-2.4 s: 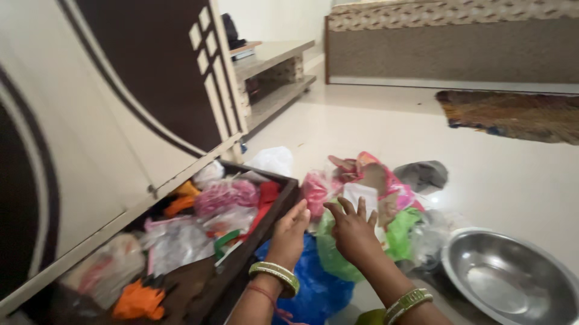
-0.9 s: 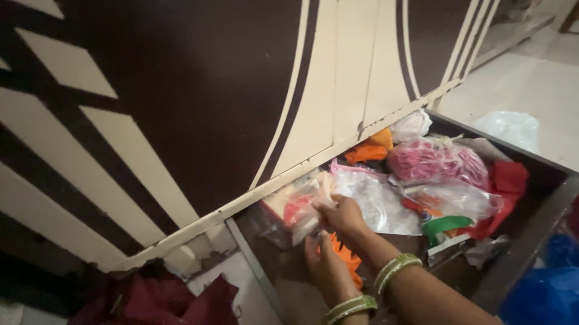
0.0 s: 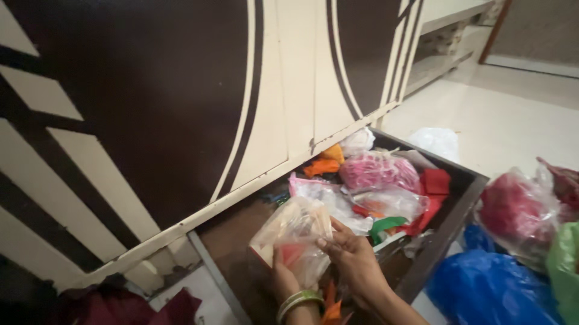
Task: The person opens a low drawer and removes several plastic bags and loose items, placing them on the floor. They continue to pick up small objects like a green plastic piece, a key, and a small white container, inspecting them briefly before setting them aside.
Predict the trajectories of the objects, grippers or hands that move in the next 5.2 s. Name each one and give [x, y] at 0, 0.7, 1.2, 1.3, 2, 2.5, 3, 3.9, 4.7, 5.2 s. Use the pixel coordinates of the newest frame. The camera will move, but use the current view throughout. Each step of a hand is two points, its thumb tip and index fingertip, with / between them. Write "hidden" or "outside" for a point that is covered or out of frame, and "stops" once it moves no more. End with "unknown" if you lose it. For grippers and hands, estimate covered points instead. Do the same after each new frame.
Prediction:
translucent bag with beige and red contents: [294, 239] [445, 228] outside outside outside [533, 254] stops
orange and grey work glove: [332, 307] [332, 307] [332, 307] [332, 307] [332, 307] [332, 307] [341, 317] [341, 256] [481, 221] [504, 222]
left hand: [277, 245]/[294, 250] [385, 231]/[377, 214] [501, 270]/[476, 238] [514, 279]/[488, 244] [493, 285]/[484, 265] [356, 272]/[345, 253] [342, 321]/[327, 296] [331, 267]/[311, 241] [447, 254]/[422, 227] [406, 243]/[391, 224]
right hand: [319, 241]/[310, 239] [471, 224]/[469, 203] outside outside [545, 291]/[574, 262] [371, 283]/[369, 245] outside/[357, 310] [369, 270]/[364, 250] [547, 267]/[548, 244] [460, 262]/[463, 233]

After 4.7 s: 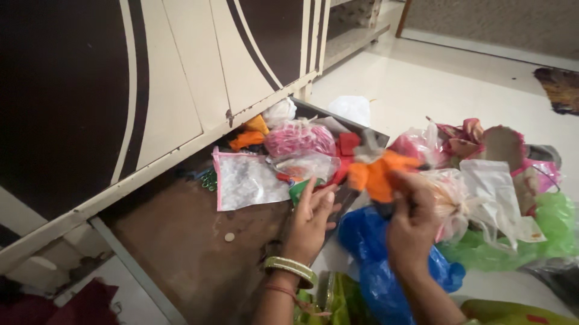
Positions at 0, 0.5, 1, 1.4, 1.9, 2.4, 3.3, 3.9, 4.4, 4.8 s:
orange and grey work glove: [380, 172] [394, 172] stops
clear pouch with pink trim: [249, 181] [249, 181] [249, 181] [249, 181] [249, 181] [243, 175] [254, 146] [518, 126] [474, 177] [474, 177]
left hand: [328, 197]/[315, 178] [302, 194]/[294, 181] [199, 209]/[208, 211] [205, 216]/[213, 214] [214, 218]/[219, 217] [218, 213]/[220, 215] [260, 181]/[259, 166] [513, 225]/[502, 190] [380, 198]/[370, 179] [288, 191]/[278, 183]
right hand: [398, 193]/[398, 175] [344, 203]/[345, 177] [243, 234]/[237, 211] [237, 238]/[229, 227] [237, 222]/[244, 216] [248, 210]/[248, 192] [280, 179]/[281, 141] [532, 168]/outside [376, 200]/[392, 171] [298, 198]/[309, 172]

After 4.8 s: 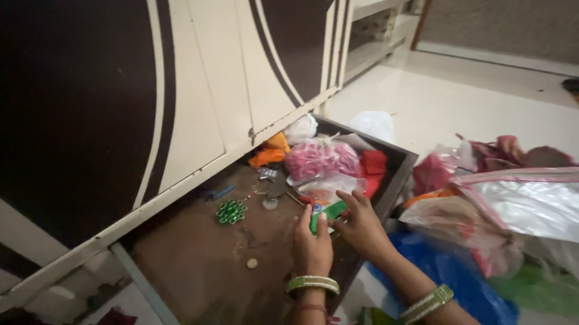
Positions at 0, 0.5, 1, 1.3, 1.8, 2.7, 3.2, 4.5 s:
long metal wrench: [295, 199] [295, 199] [287, 197] [283, 213] [287, 199] outside outside [543, 230]
left hand: [323, 215]/[310, 205] [283, 216]/[277, 215] [274, 220]/[272, 220] [274, 221]/[270, 221] [294, 217]/[302, 216] outside outside [390, 226]/[380, 215]
right hand: [332, 222]/[342, 194] [283, 227]/[278, 205] [289, 220]/[288, 195] [285, 230]/[293, 224] [303, 233]/[301, 217] outside [563, 242]/outside [423, 276]/[416, 240]

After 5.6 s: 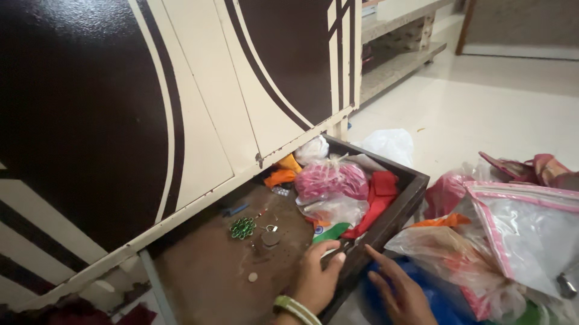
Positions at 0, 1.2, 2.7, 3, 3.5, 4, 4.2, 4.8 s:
crumpled clear plastic bag: [337, 211] [337, 211] [498, 252] outside stops
left hand: [340, 254]/[336, 244] [318, 245]/[320, 238] outside/[426, 289] outside/[400, 286] [307, 278]/[309, 250] [314, 255]/[314, 240] [317, 251]/[315, 237] [309, 250]/[309, 244]
right hand: [372, 280]/[370, 250] [330, 249]/[337, 237] [498, 314]/[551, 277] [510, 309]/[555, 278] [333, 282]/[337, 253] [330, 257]/[333, 234] [338, 238]/[343, 217] [345, 230]/[348, 232]

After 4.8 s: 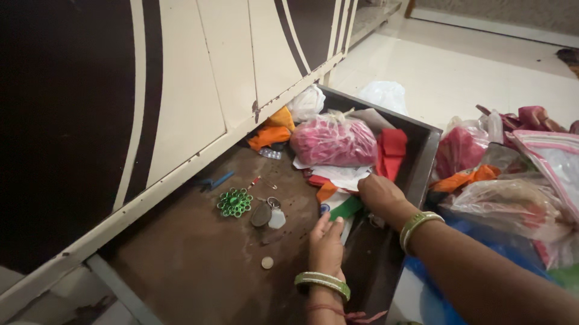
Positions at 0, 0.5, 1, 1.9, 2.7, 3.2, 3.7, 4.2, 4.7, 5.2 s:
plastic bag of pink string: [333, 142] [322, 159] [297, 170] [291, 174] [527, 158] [546, 162] stops
red and white cloth bag: [385, 161] [370, 184] [343, 210] [289, 216] [289, 216] [289, 216] [289, 216] [316, 207] [285, 188] [458, 79]
folded white paper: [342, 175] [310, 186] [275, 209] [276, 189] stops
left hand: [339, 218]/[330, 211] [314, 209]/[311, 208] [294, 207]/[249, 216] [331, 192]/[328, 194] outside [358, 238]/[353, 216] [280, 231]/[284, 234] [280, 229]/[272, 230] [299, 235]/[267, 227] outside
right hand: [365, 191]/[366, 194] [336, 217]/[332, 211] [309, 217]/[310, 174] [387, 242]/[394, 229] outside [460, 266]/[443, 239] [328, 273]/[315, 215] [327, 243]/[314, 223] [362, 233]/[356, 203] outside

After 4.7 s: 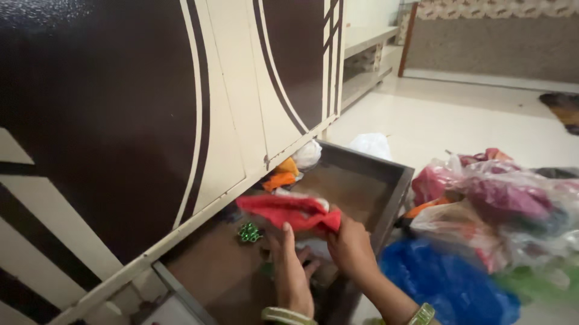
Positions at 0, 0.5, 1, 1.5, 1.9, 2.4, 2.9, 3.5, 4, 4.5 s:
red and white cloth bag: [291, 214] [405, 132] [514, 187] [512, 196] stops
thin pale string: hidden hidden [353, 234] [353, 234] [353, 234] [349, 231] [347, 228] [326, 220] [345, 206] [353, 203]
left hand: [286, 225]/[272, 229] [466, 164]/[478, 155] [578, 190]/[560, 177] [375, 218]/[373, 210] [324, 226]/[325, 219] [329, 232]/[332, 228] [323, 227]/[326, 222] [332, 232]/[326, 218] [334, 258]/[333, 256] [339, 264]/[340, 261]
right hand: [330, 231]/[327, 213] [527, 158]/[529, 150] [559, 215]/outside [465, 238]/[464, 200] [364, 230]/[360, 220] [352, 237]/[348, 231] [344, 226]/[346, 222] [322, 208]/[324, 210] [346, 183]/[347, 184] [353, 182]/[350, 185]

